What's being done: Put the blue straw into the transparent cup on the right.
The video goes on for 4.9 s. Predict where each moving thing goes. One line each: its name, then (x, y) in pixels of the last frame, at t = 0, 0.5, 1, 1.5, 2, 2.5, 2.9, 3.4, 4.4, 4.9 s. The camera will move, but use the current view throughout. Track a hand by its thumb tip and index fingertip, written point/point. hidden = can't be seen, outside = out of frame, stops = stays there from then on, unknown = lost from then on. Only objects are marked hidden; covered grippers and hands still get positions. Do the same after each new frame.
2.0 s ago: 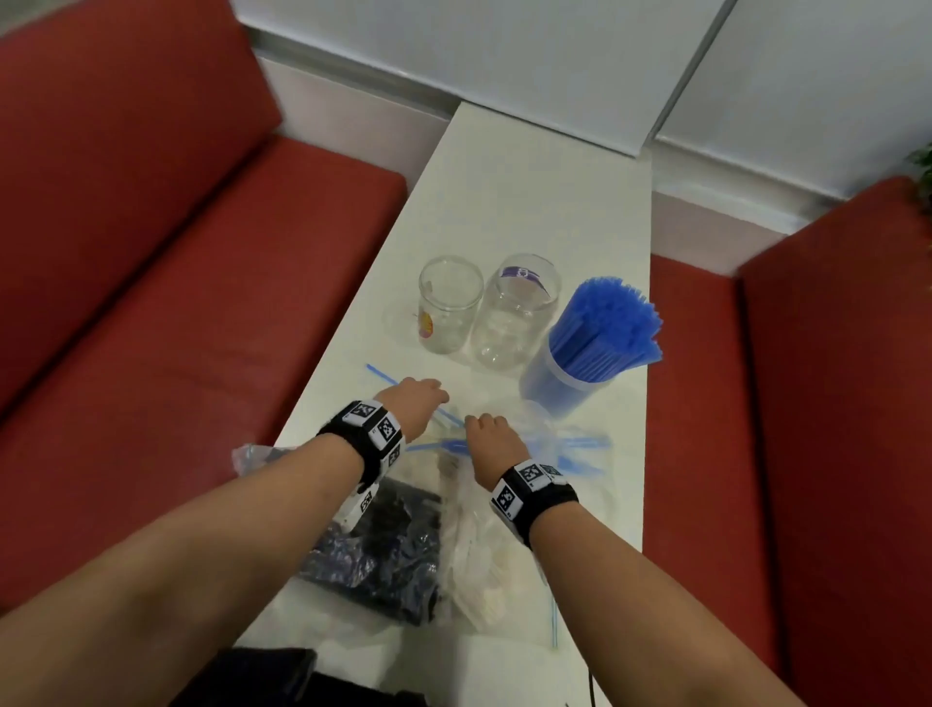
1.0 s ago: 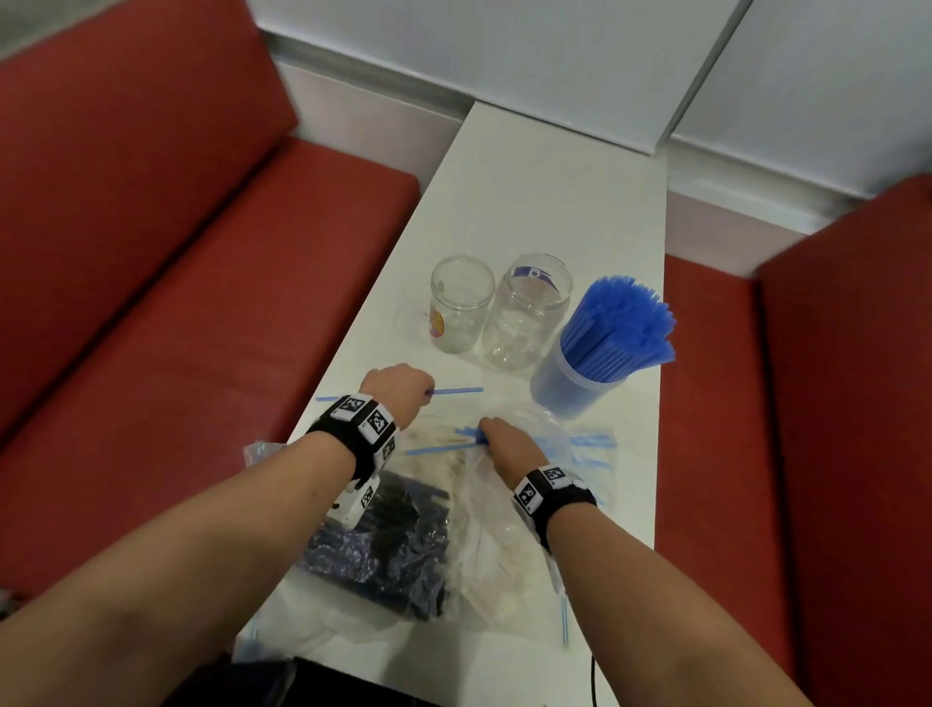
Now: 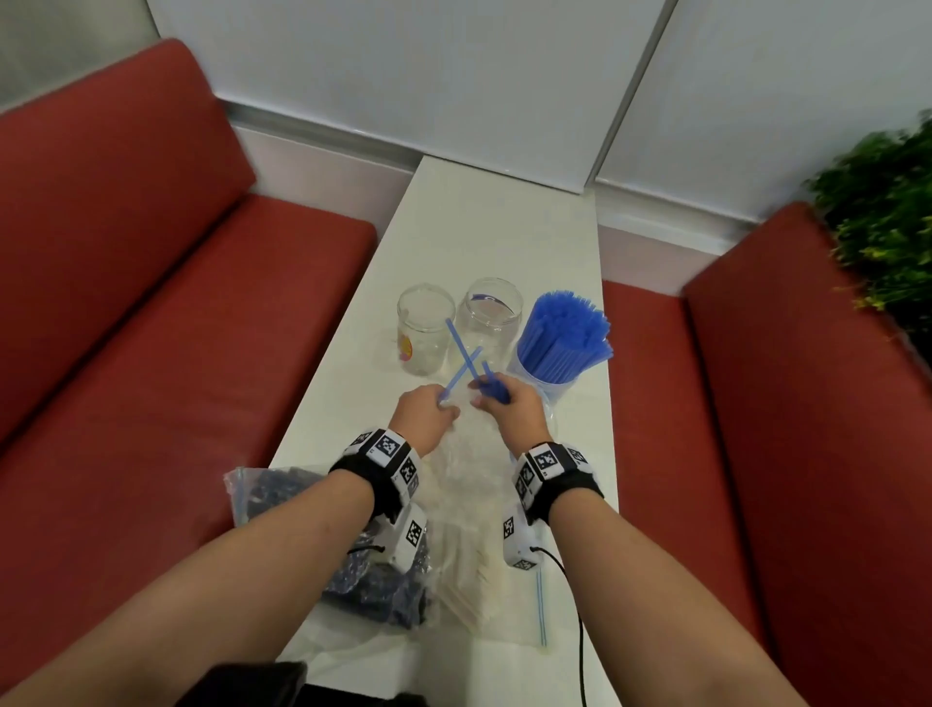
single blue straw: (454, 380) (460, 349) hidden hidden hidden hidden hidden hidden hidden hidden
bunch of blue straws: (495, 388) (545, 374) (535, 345) (498, 313) (527, 226) (546, 302) (570, 291) (560, 314) (573, 321) (603, 303)
left hand: (453, 408)/(447, 411) (484, 364)/(461, 364) (563, 375)/(534, 392) (525, 300)/(523, 341) (562, 240)/(549, 281) (561, 340)/(531, 348) (518, 331)/(520, 360) (513, 353)/(529, 366) (519, 371)/(517, 382) (531, 365)/(521, 387)
right hand: (473, 402)/(470, 387) (556, 327)/(556, 320) (575, 240)/(563, 239) (636, 233)/(607, 236) (555, 330)/(511, 349) (634, 195)/(607, 202) (605, 178)/(632, 182) (596, 214)/(631, 204) (572, 256)/(580, 288) (600, 244)/(600, 276)

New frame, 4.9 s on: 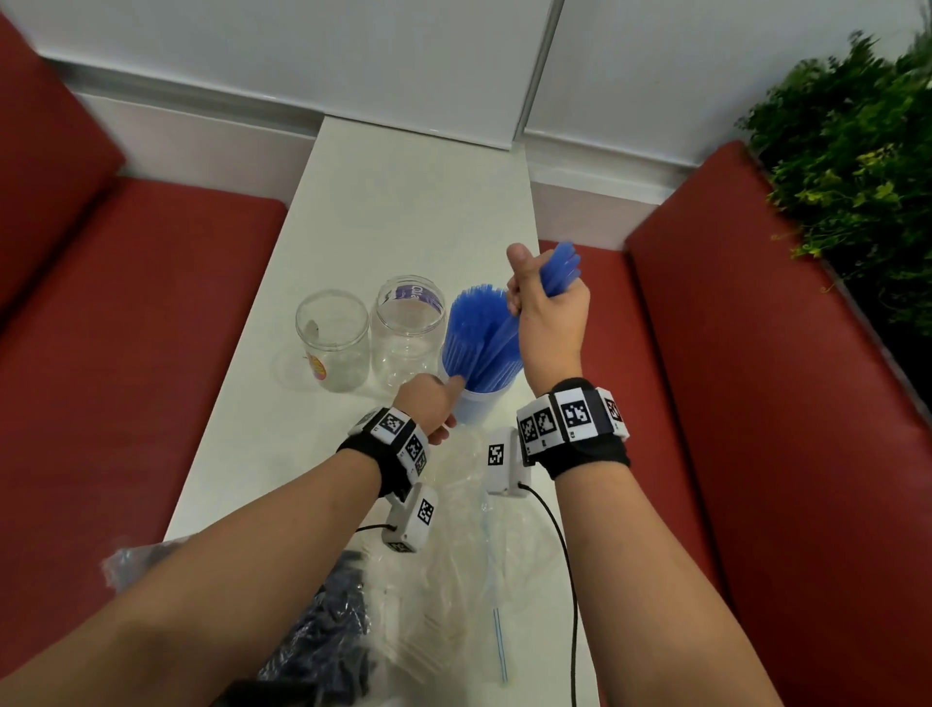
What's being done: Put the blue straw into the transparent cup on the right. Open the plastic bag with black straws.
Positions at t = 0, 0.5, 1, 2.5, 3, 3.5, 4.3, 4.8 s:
bunch of blue straws: (524, 321) (504, 324) hidden hidden hidden hidden hidden hidden
clear plastic bag: (459, 547) (459, 547) (459, 547) (443, 514) (454, 489) (490, 458) (476, 423) (486, 410)
left hand: (459, 379)/(452, 402) (461, 376)/(458, 402) (457, 379)/(451, 401) (368, 375)/(367, 363) (399, 373)/(391, 381) (388, 379)/(406, 383) (286, 318)/(313, 332) (394, 419)/(404, 447)
right hand: (513, 245)/(518, 286) (499, 273)/(532, 239) (451, 336)/(482, 289) (566, 480)/(563, 515) (592, 411)/(547, 410) (615, 392)/(580, 395) (605, 427)/(547, 417) (564, 418)/(545, 406)

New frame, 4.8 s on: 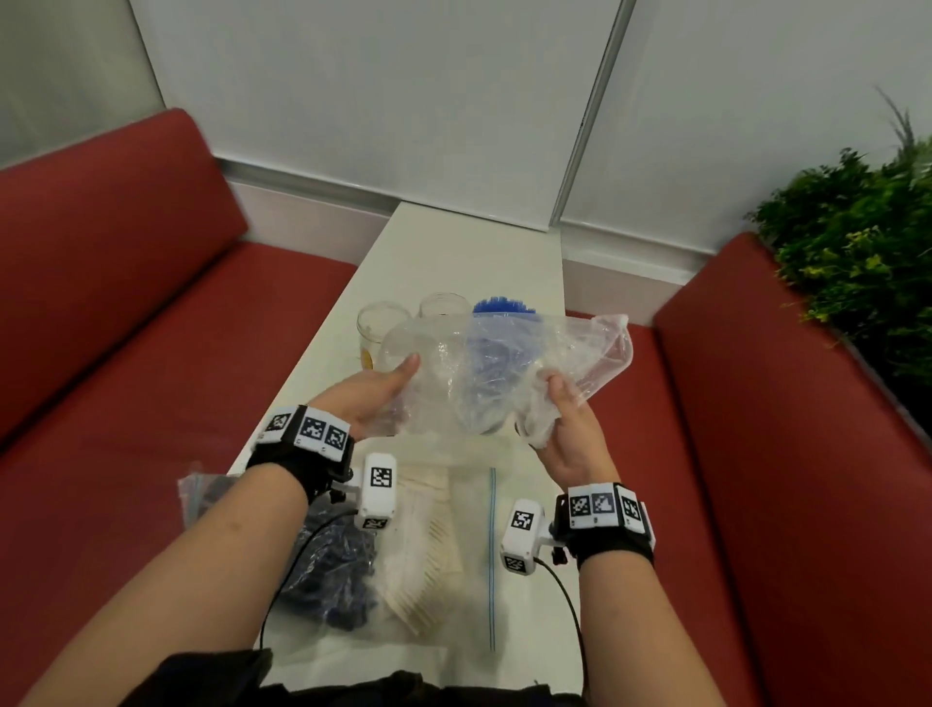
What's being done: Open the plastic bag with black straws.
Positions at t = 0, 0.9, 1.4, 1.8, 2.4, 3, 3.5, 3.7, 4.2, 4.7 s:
clear plastic bag: (492, 372) (445, 382) (479, 385) (487, 357) (430, 444) (496, 411) (558, 435) (575, 478) (544, 590) (531, 586)
zip bag of white straws: (419, 551) (419, 551) (419, 551) (419, 551) (419, 551) (419, 551) (419, 551) (419, 551) (418, 512) (419, 528)
left hand: (419, 351)/(425, 392) (428, 283)/(429, 282) (351, 229)/(368, 230) (427, 357)/(436, 335) (374, 359)/(377, 373) (474, 332)/(494, 340) (541, 426)/(549, 418) (523, 418)/(543, 438) (476, 559)/(487, 539) (464, 529)/(475, 515)
right hand: (553, 380)/(539, 373) (535, 413)/(593, 371) (581, 378)/(575, 378) (556, 406)/(552, 376) (569, 419)/(575, 381) (532, 448)/(537, 415) (588, 492)/(577, 453) (602, 530)/(597, 520) (522, 581)/(531, 542) (494, 579)/(523, 537)

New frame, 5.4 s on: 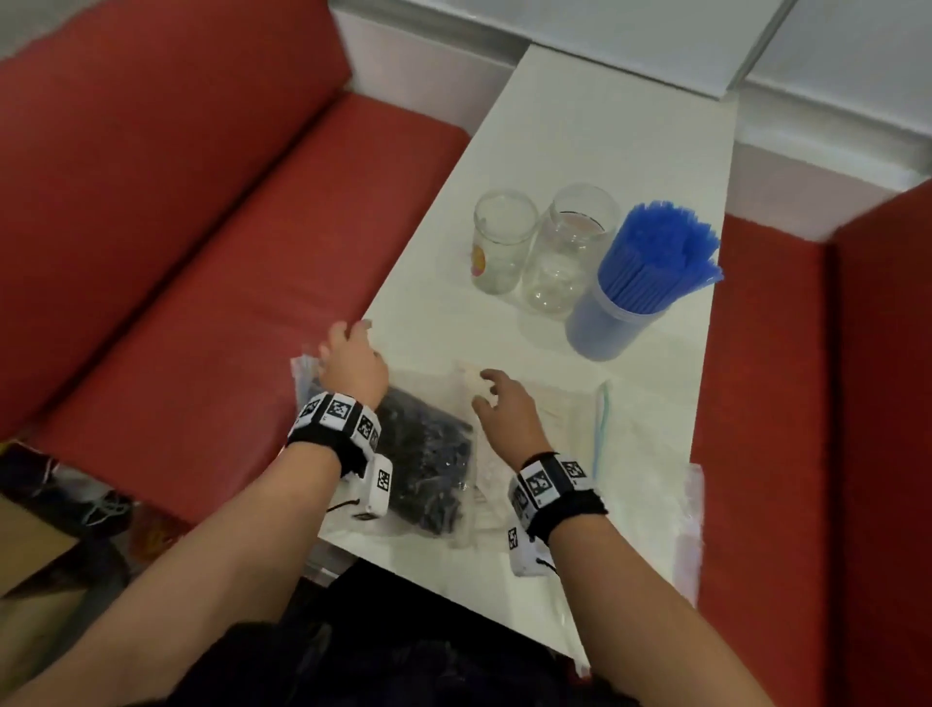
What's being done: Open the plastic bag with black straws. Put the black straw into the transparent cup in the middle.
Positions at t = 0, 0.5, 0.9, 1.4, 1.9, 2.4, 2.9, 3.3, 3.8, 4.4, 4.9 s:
zip bag of black straws: (400, 452) (369, 395) (455, 340) (470, 354) (486, 343) (512, 340) (491, 366) (492, 371) (507, 373) (497, 400) (493, 393)
left hand: (369, 353)/(366, 324) (344, 316)/(346, 337) (498, 242)/(504, 271) (528, 262)/(523, 268) (552, 260)/(545, 269) (513, 257)/(524, 257) (514, 272)/(511, 295) (541, 273)/(557, 289) (517, 290)/(493, 311) (472, 352)/(481, 359) (485, 362)/(505, 352)
right hand: (478, 398)/(483, 373) (455, 395)/(459, 377) (491, 268)/(499, 283) (547, 272)/(548, 276) (555, 282)/(543, 291) (596, 313)/(583, 300) (571, 305)/(552, 319) (568, 288)/(541, 284) (594, 327)/(577, 321) (522, 408)/(552, 353) (500, 379)/(515, 352)

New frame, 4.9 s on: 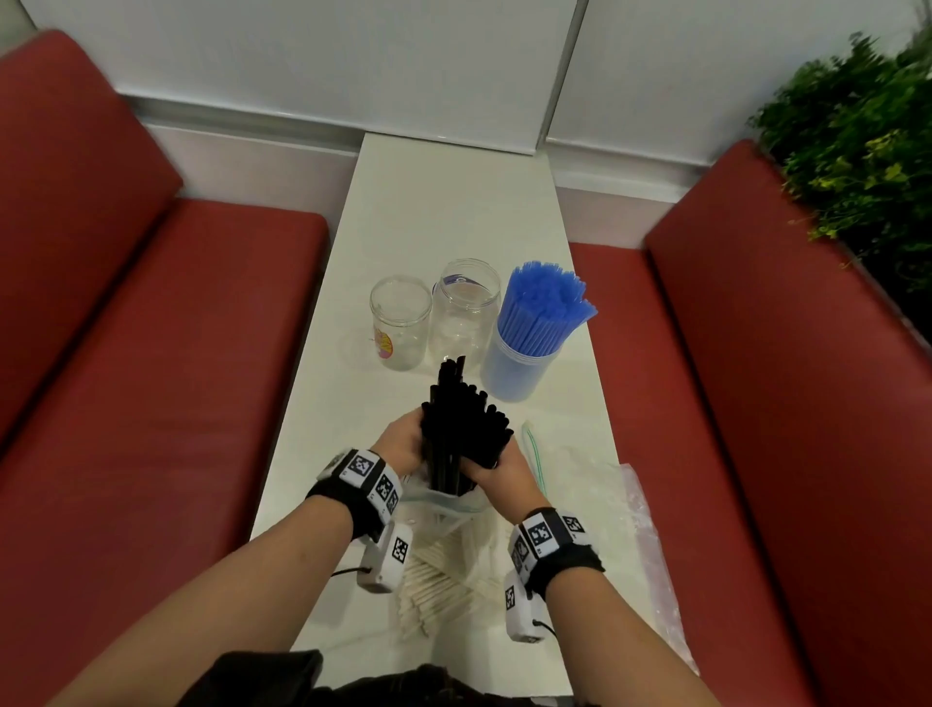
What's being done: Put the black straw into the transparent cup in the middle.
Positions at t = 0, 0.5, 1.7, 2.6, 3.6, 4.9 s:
zip bag of black straws: (451, 474) (458, 459) (446, 446) (445, 446) (452, 438) (452, 438)
bunch of black straws: hidden (500, 423) (521, 433) (545, 393) (468, 336) (471, 193)
left hand: (430, 444)/(445, 428) (440, 392)/(452, 396) (431, 418)/(439, 406) (461, 415)/(479, 410) (482, 399)/(481, 409) (451, 368)/(459, 377)
right hand: (452, 456)/(458, 427) (465, 444)/(487, 417) (510, 436)/(506, 421) (538, 378)/(539, 372) (433, 322)/(451, 325) (459, 179)/(482, 195)

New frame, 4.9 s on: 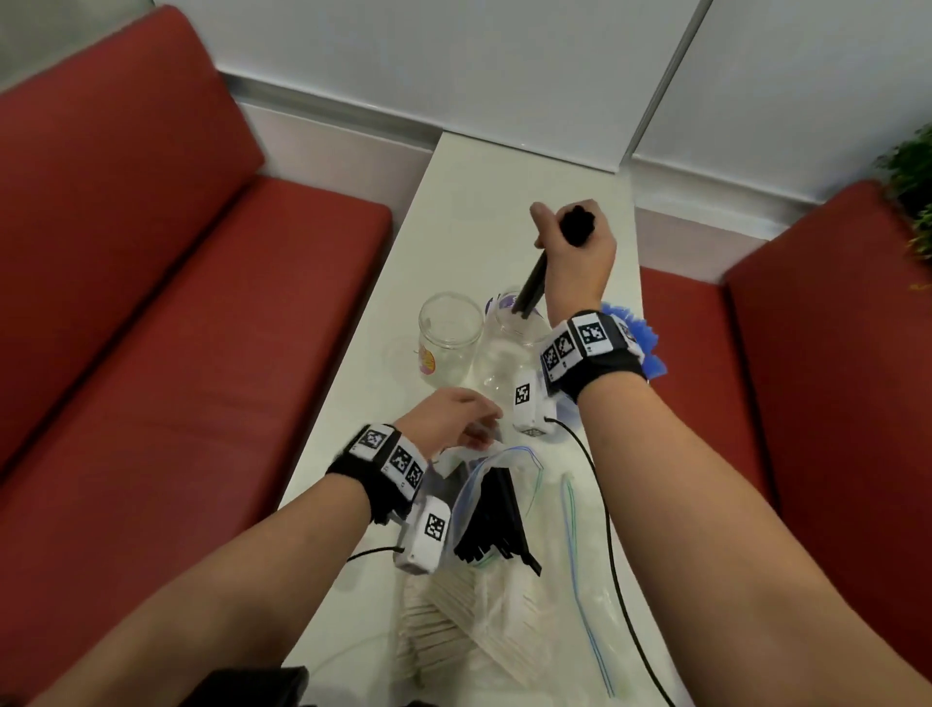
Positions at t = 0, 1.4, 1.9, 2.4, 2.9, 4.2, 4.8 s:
bunch of black straws: (550, 265) (515, 355) stops
bunch of black straws: hidden hidden (529, 446) (539, 404) (532, 361) (569, 258) (513, 349)
left hand: (492, 409)/(498, 420) (522, 499)/(531, 491) (582, 406)/(586, 405) (604, 385)/(578, 417) (578, 390)/(549, 412) (508, 500)/(514, 476) (518, 470)/(519, 478)
right hand: (533, 210)/(556, 231) (581, 401)/(567, 382) (496, 456)/(509, 415) (499, 435)/(513, 399) (505, 471)/(511, 389) (535, 225)/(547, 251) (513, 280)/(536, 267)

